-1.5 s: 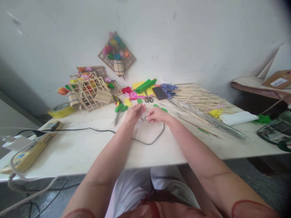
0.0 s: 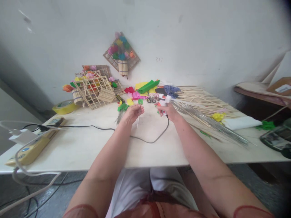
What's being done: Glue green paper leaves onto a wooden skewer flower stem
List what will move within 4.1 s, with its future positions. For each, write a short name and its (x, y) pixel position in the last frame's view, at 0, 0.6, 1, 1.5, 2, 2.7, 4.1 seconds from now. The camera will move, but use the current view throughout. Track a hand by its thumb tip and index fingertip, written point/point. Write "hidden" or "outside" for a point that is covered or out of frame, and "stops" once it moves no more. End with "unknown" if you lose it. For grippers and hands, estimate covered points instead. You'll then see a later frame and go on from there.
right hand: (157, 107)/(155, 106) (154, 107)/(153, 110) (159, 103)/(157, 108) (156, 105)/(159, 112) stops

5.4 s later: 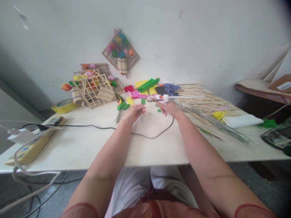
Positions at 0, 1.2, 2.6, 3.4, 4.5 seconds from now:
white hot glue gun: (163, 99) (161, 101) (149, 113) (151, 117) (151, 117)
green paper leaf: hidden hidden (166, 110) (165, 110) (156, 101)
left hand: (143, 106)/(143, 105) (143, 106)/(143, 105) (138, 102)/(138, 101) (144, 105)/(143, 104) (147, 107)/(147, 106)
right hand: (156, 103)/(159, 107) (154, 106)/(160, 109) (148, 118)/(150, 113) (169, 111)/(165, 110) (158, 101)/(158, 102)

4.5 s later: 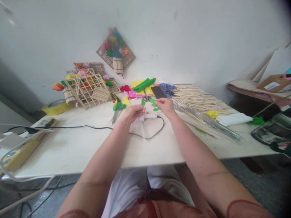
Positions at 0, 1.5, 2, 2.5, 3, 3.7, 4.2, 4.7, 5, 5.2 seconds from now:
green paper leaf: (152, 101) (146, 103) (145, 103) (146, 104) (145, 103) (145, 103) (145, 103) (147, 105) stops
right hand: (154, 101)/(154, 102) (147, 107)/(148, 110) (148, 108)/(147, 109) (149, 102)/(148, 103) (149, 105)/(147, 103) (147, 107)/(147, 108) (147, 107)/(147, 108) (150, 102)/(150, 102) stops

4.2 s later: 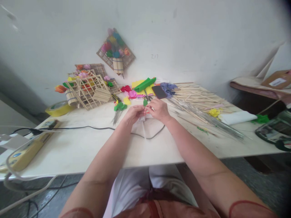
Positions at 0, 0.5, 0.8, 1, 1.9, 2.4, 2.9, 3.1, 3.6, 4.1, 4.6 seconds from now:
right hand: (147, 107)/(147, 108) (150, 102)/(151, 102) (150, 102)/(151, 102) (150, 102)/(151, 103) (150, 102)/(151, 102) (149, 101)/(151, 100) (148, 105)/(147, 102) (148, 105)/(146, 103) (148, 103)/(148, 105) (148, 101)/(152, 106) (148, 101)/(151, 106)

